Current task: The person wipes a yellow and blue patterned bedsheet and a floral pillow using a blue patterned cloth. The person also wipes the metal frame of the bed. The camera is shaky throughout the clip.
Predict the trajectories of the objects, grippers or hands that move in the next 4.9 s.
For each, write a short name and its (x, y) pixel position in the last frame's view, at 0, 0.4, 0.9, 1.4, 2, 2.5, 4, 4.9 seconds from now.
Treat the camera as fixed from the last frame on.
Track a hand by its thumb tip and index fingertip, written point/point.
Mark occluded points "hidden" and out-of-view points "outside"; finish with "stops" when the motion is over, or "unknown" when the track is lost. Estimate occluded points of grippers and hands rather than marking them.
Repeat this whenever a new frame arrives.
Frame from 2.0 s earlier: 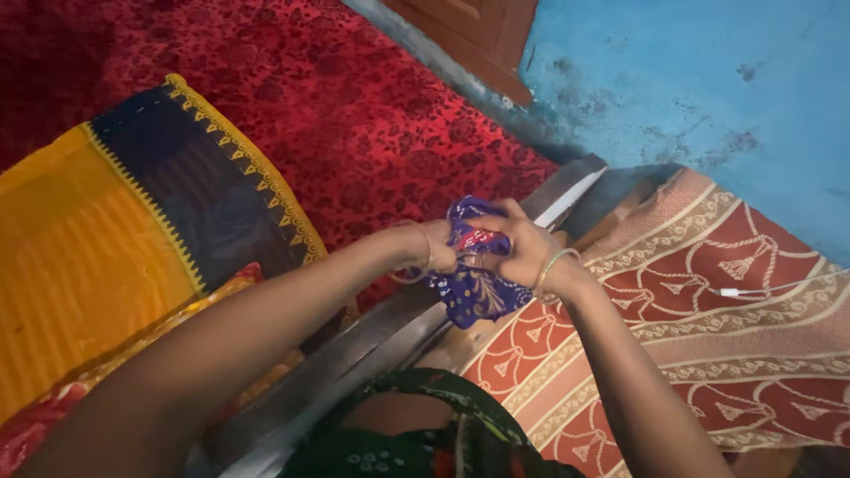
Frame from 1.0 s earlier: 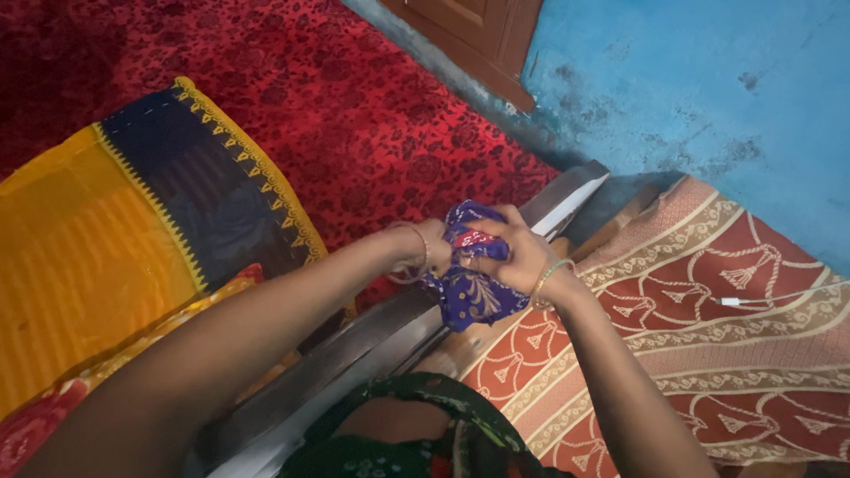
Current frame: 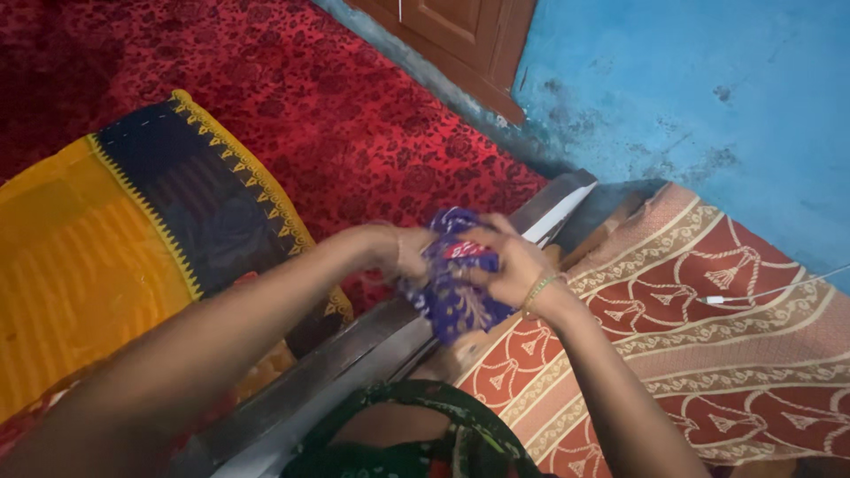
left hand: (425, 281)/(438, 273) (433, 295)/(436, 282) (438, 298)/(445, 275) (430, 290)/(438, 274) (425, 283)/(440, 257) (434, 293)/(440, 265) (430, 285)/(441, 243) (443, 270)/(446, 259)

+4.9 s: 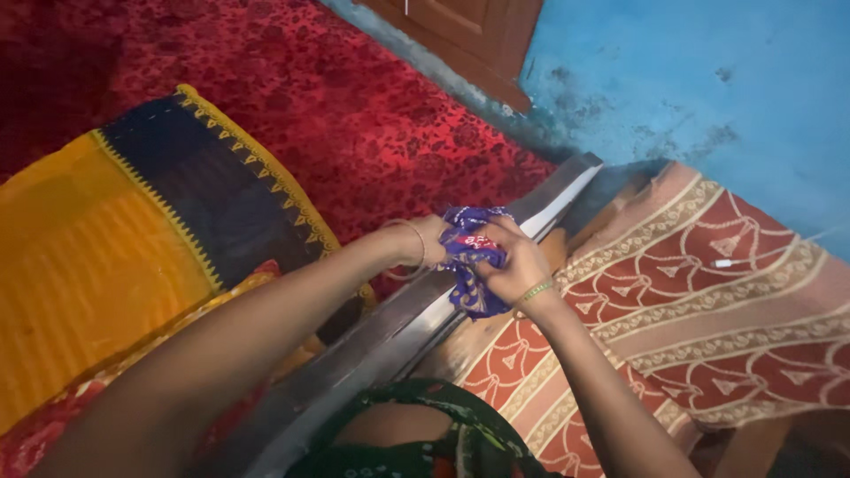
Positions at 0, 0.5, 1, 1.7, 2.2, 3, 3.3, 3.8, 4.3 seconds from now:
blue patterned cloth: (474, 260) (473, 266) (456, 278) (378, 326) (372, 360) (306, 411) (222, 469) outside outside
left hand: (450, 261)/(452, 252) (453, 263)/(447, 256) (442, 271)/(441, 256) (370, 318)/(382, 305) (357, 329)/(364, 294) (293, 416)/(306, 351) outside/(239, 424) outside/(207, 437) outside
right hand: (479, 262)/(473, 237) (480, 266)/(470, 242) (454, 285)/(442, 255) (362, 359)/(357, 320) (363, 390)/(349, 345) outside/(252, 436) outside outside outside

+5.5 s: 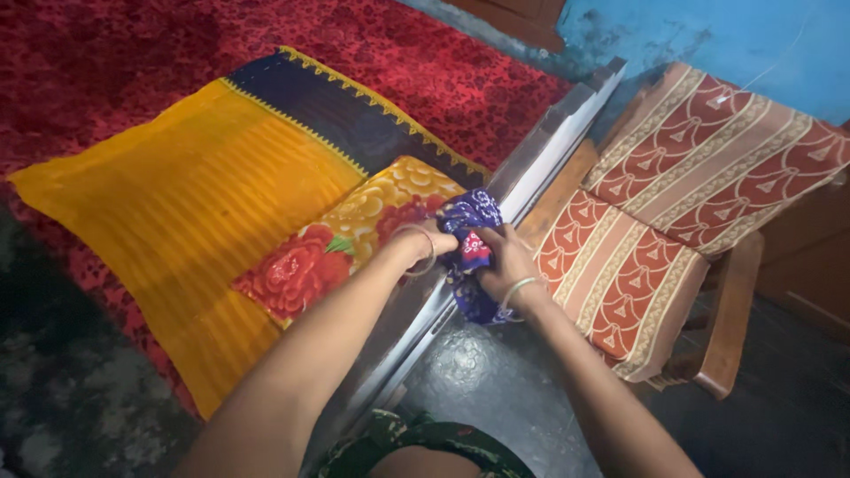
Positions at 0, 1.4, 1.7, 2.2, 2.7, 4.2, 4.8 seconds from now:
blue patterned cloth: (474, 250) (488, 260) (482, 285) (469, 330) (447, 363) (494, 313) (504, 321)
left hand: (453, 245)/(447, 237) (453, 250)/(449, 236) (444, 278)/(440, 267) (437, 332)/(436, 318) (415, 359)/(420, 338) (476, 266)/(476, 258) (498, 285)/(471, 278)
right hand: (480, 269)/(470, 230) (494, 284)/(489, 243) (496, 325)/(482, 273) (466, 363)/(462, 319) (434, 404)/(427, 353) (521, 326)/(511, 277) (535, 328)/(534, 283)

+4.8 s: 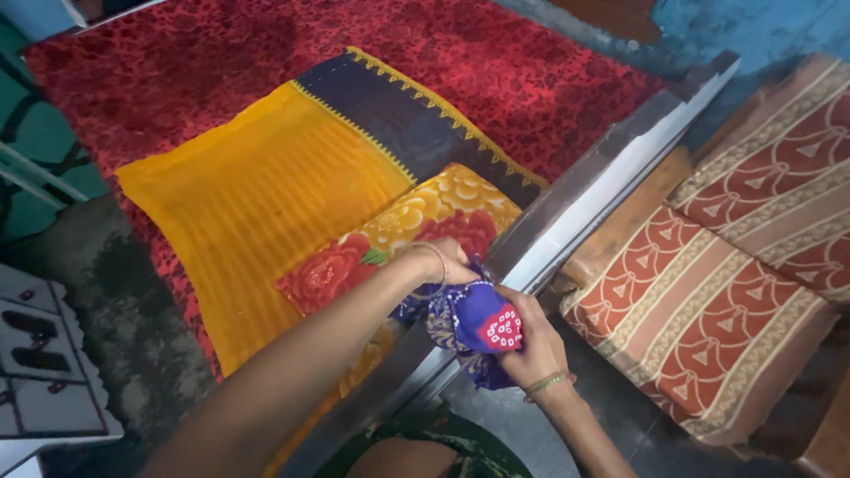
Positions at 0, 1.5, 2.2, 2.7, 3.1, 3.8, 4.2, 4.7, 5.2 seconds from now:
blue patterned cloth: (475, 324) (453, 324) (455, 323) (448, 316) (445, 322) (421, 331) (436, 341) (440, 343) (429, 349)
left hand: (480, 286)/(460, 276) (456, 271)/(450, 257) (439, 264)/(443, 261) (436, 261)/(440, 258) (434, 265)/(434, 262) (416, 269)/(419, 267) (442, 284)/(441, 278) (459, 284)/(451, 283) (439, 288)/(436, 287)
right hand: (496, 334)/(497, 286) (474, 349)/(471, 295) (485, 333)/(478, 284) (485, 322)/(479, 288) (478, 323)/(475, 282) (460, 359)/(446, 314) (468, 357)/(459, 313) (465, 354)/(462, 310) (450, 365)/(438, 311)

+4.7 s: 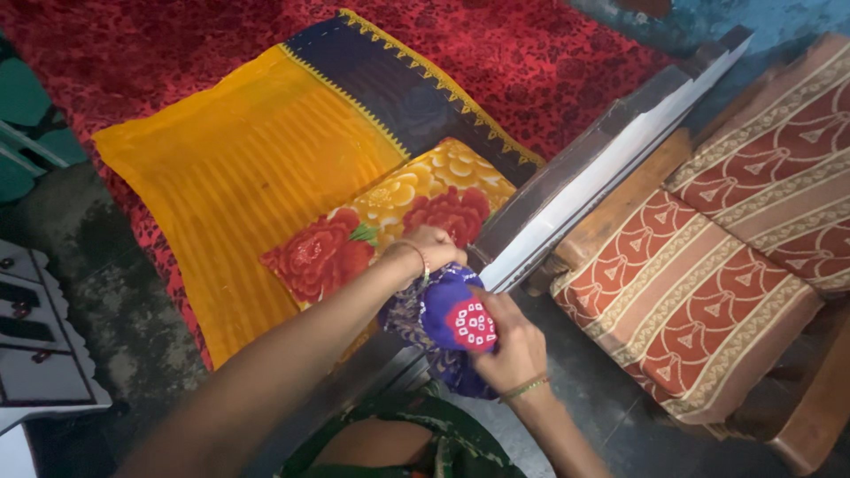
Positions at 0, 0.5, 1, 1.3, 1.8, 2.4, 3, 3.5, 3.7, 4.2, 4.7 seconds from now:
blue patterned cloth: (444, 323) (432, 328) (384, 366) (370, 379) (302, 456) (247, 292) (205, 256) (233, 233) (226, 229) (204, 131) (250, 140)
left hand: (465, 262)/(456, 260) (443, 265)/(439, 263) (390, 316)/(394, 319) (372, 344)/(386, 340) (297, 427)/(316, 425) (222, 282)/(234, 262) (217, 260)/(231, 239) (207, 247)/(236, 222) (197, 241)/(222, 215) (200, 137)/(207, 118) (221, 147)/(246, 119)
right hand: (471, 336)/(470, 291) (455, 347)/(445, 291) (394, 392)/(379, 329) (346, 402)/(346, 343) (301, 474)/(307, 418) (257, 326)/(266, 265) (207, 263)/(214, 236) (219, 250)/(239, 218) (210, 243)/(221, 218) (192, 141)/(203, 117) (237, 155)/(267, 131)

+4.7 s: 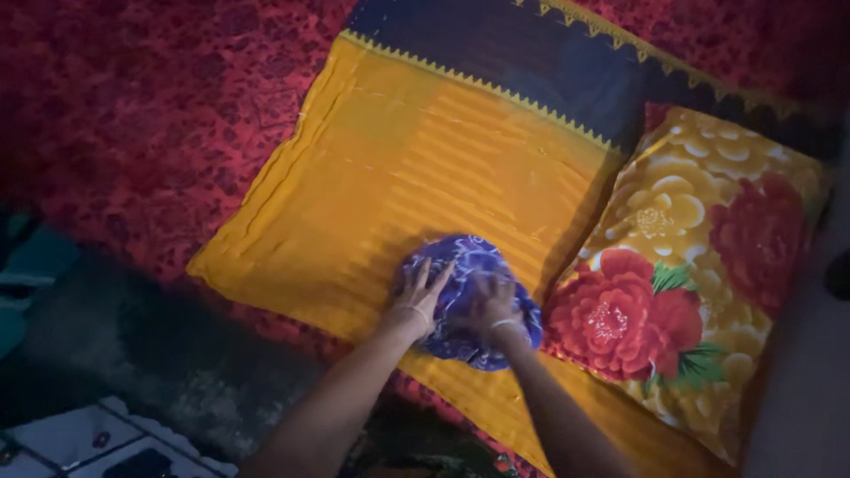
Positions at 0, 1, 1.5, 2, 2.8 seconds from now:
blue patterned cloth: (467, 299) (509, 176) (442, 124) (541, 114) (403, 116)
left hand: (428, 325)/(447, 267) (436, 154)/(442, 122) (417, 146)/(421, 125) (415, 127)/(422, 102) (389, 122)/(396, 91)
right hand: (453, 326)/(475, 271) (505, 181)/(546, 160) (420, 143)/(430, 112) (523, 118)/(549, 96) (390, 133)/(399, 120)

